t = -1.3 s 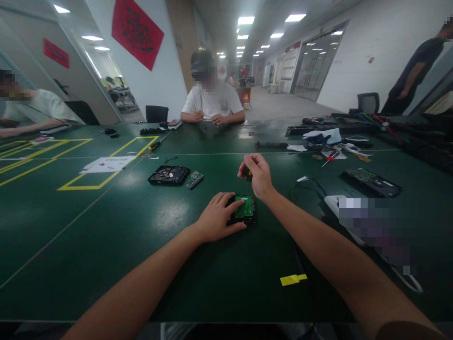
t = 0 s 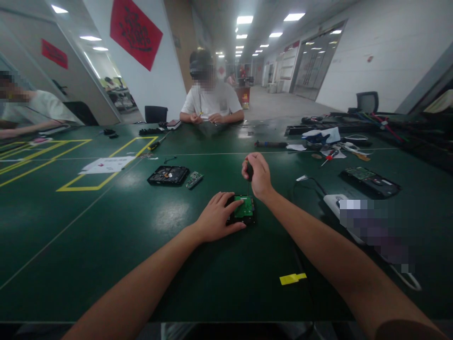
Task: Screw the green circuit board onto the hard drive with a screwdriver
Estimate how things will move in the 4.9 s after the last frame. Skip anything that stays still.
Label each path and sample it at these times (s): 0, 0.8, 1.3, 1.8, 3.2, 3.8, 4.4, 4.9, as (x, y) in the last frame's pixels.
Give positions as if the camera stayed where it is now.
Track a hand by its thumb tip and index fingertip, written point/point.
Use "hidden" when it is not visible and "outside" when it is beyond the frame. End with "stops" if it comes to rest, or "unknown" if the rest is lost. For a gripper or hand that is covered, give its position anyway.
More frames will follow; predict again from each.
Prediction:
right hand: (249, 153)/(248, 160) (249, 153)/(247, 160) (246, 154)/(242, 162) (243, 155)/(247, 160) (244, 154)/(240, 162) (245, 155)/(245, 163) (237, 158)/(242, 161) (247, 153)/(242, 163)

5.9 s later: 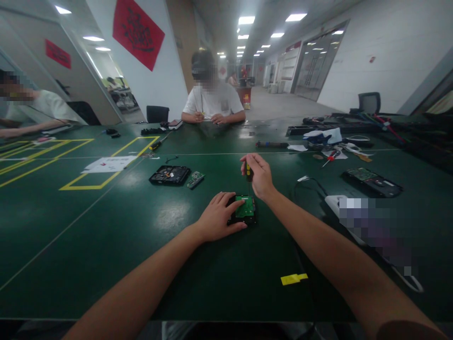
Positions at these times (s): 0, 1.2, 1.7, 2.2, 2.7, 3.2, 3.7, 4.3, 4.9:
right hand: (249, 153)/(243, 161) (248, 154)/(242, 161) (242, 157)/(243, 162) (242, 156)/(244, 163) (237, 159)/(238, 164) (245, 166)/(247, 168) (247, 168)/(247, 171) (250, 171)/(247, 172) (255, 168)/(252, 168)

